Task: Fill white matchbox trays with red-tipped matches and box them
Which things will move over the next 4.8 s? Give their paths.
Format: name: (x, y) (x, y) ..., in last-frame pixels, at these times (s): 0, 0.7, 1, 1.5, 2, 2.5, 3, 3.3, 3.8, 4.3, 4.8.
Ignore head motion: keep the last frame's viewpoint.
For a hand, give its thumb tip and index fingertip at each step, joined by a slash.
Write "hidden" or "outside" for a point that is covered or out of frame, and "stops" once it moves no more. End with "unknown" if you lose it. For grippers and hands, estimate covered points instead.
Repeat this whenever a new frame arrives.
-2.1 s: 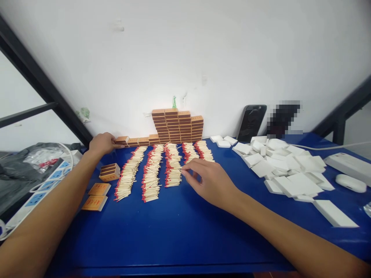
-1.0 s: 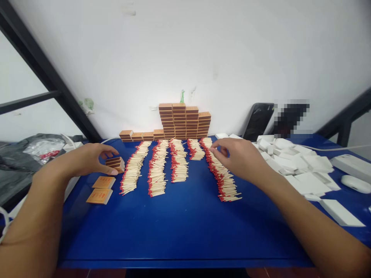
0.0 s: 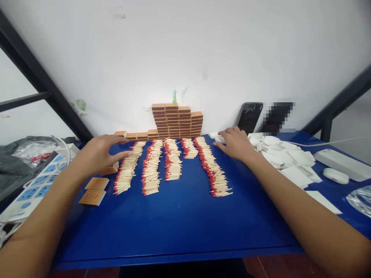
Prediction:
white matchbox tray: (220, 139) (188, 153) (174, 166) (173, 174) (176, 186) (183, 187) (182, 186) (182, 189) stops
small bunch of red-tipped matches: hidden hidden hidden (221, 188) (221, 186) (215, 178) (187, 182) (184, 188) (184, 190) stops
left hand: (132, 152)/(129, 142) (168, 175)/(166, 157) (171, 178)/(168, 165) (166, 183)/(165, 174) (170, 196)/(168, 185) (178, 196)/(175, 185) (179, 193)/(176, 182) (178, 195)/(176, 185) stops
right hand: (216, 142)/(220, 136) (191, 151)/(194, 144) (181, 175)/(179, 159) (227, 192)/(226, 187) (228, 188)/(225, 186) (215, 180)/(221, 182) (188, 186)/(192, 187) (186, 190)/(187, 189) (186, 187)/(189, 189) (183, 191)/(185, 191) (183, 191)/(183, 192)

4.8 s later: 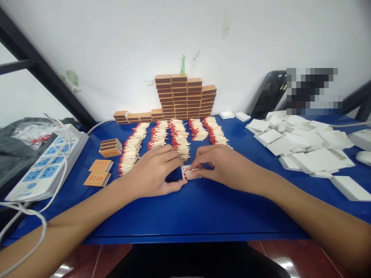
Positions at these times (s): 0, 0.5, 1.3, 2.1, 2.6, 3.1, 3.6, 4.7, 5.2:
white matchbox tray: (191, 172) (191, 171) (191, 172) (191, 169) (192, 171) (192, 171) (192, 173) (169, 149) (170, 150)
small bunch of red-tipped matches: hidden hidden (236, 185) (214, 162) (193, 172) (193, 171) (194, 172) hidden hidden
left hand: (187, 180)/(182, 169) (186, 178)/(183, 167) (184, 180)/(181, 169) (186, 178)/(183, 167) (189, 179)/(184, 169) (188, 179)/(185, 168) (188, 181)/(183, 171) (163, 158)/(160, 148) (163, 158)/(160, 149)
right hand: (192, 174)/(192, 175) (203, 166)/(207, 167) (244, 178)/(244, 177) (221, 160)/(228, 164) (201, 168)/(203, 172) (207, 167)/(207, 171) (200, 172)/(201, 177) (181, 168)/(184, 170) (184, 166)/(189, 169)

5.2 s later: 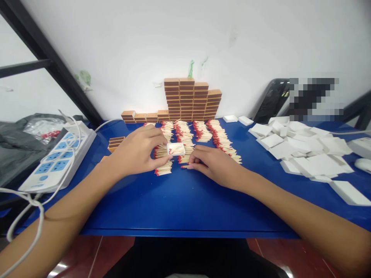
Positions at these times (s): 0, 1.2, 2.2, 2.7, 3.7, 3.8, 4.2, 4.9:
white matchbox tray: (176, 149) (184, 159) (193, 172) (193, 174) (194, 173) (194, 173) (185, 163) (176, 145)
small bunch of red-tipped matches: (187, 167) (188, 166) (193, 172) (193, 174) hidden hidden hidden hidden
left hand: (170, 157)/(166, 148) (180, 166)/(175, 157) (189, 180)/(185, 169) (190, 180)/(185, 171) (193, 181)/(186, 171) (192, 181)/(186, 170) (179, 168)/(178, 161) (170, 151)/(169, 143)
right hand: (189, 165)/(194, 168) (196, 157)/(201, 160) (198, 172)/(198, 174) (192, 174)/(194, 175) (198, 173)/(199, 178) (201, 170)/(202, 175) (198, 160)/(197, 162) (191, 164)/(191, 165)

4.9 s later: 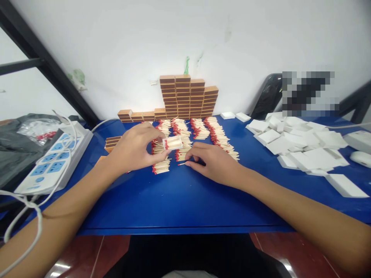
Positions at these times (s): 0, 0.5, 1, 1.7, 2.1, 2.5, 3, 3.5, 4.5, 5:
white matchbox tray: (173, 143) (173, 143) (175, 148) (184, 160) (183, 161) (170, 140) (173, 144) (175, 148) (186, 157) (174, 143)
small bunch of red-tipped matches: hidden hidden hidden hidden hidden hidden (183, 164) (185, 163) (187, 157) hidden
left hand: (167, 150)/(165, 141) (168, 149)/(165, 140) (169, 154)/(168, 144) (181, 166)/(177, 157) (181, 167)/(178, 157) (169, 148)/(164, 140) (171, 151)/(166, 142) (173, 154)/(168, 147) (184, 165)/(182, 153) (170, 149)/(166, 140)
right hand: (188, 162)/(188, 163) (188, 161)/(185, 162) (188, 163)/(190, 167) (190, 157)/(190, 158) (190, 160)/(189, 161) (190, 157)/(189, 158) (188, 162)/(188, 165) (190, 159)/(191, 162) (192, 155)/(192, 156) (190, 161)/(187, 161)

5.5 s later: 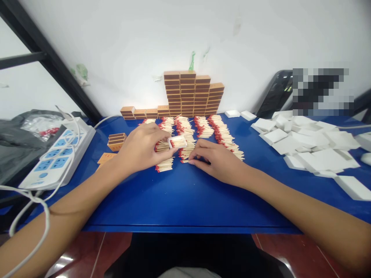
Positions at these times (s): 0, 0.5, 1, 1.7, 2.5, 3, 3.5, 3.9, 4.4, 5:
white matchbox tray: (178, 142) (178, 143) (189, 155) (178, 141) stops
small bunch of red-tipped matches: (186, 161) (188, 163) (190, 155) hidden hidden hidden hidden hidden hidden hidden
left hand: (175, 148)/(170, 140) (176, 150)/(170, 141) (188, 163)/(185, 151) (176, 148)/(170, 140) stops
right hand: (192, 160)/(190, 162) (194, 158)/(194, 161) (195, 152)/(193, 153) (197, 159)/(198, 163) (195, 164)/(196, 166) (193, 163)/(194, 165) (198, 159)/(199, 160) (197, 158)/(197, 162) (194, 156)/(192, 160) (195, 159)/(196, 162)

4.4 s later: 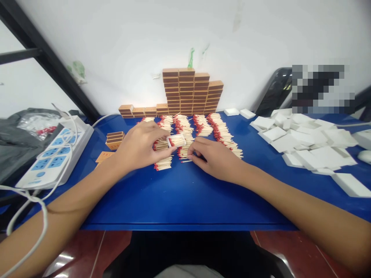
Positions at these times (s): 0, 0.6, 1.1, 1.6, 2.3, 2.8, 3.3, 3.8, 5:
white matchbox tray: (177, 141) (177, 141) (177, 141) (178, 145) (178, 146) (184, 149) (188, 155) (177, 137) (178, 140)
small bunch of red-tipped matches: (187, 161) (187, 161) (186, 163) (188, 164) (188, 167) (188, 153) (189, 154) hidden hidden
left hand: (175, 147)/(170, 138) (175, 147)/(170, 139) (175, 148)/(169, 140) (177, 151)/(171, 145) (178, 152)/(172, 145) (182, 156)/(177, 147) (186, 160)/(184, 149) (175, 144)/(170, 135) (176, 148)/(171, 139)
right hand: (193, 155)/(192, 158) (194, 157)/(195, 161) (190, 160)/(193, 163) (195, 160)/(198, 163) (193, 163)/(195, 166) (197, 150)/(198, 153) (197, 149)/(195, 150) (192, 158)/(190, 159) (194, 153)/(196, 156)

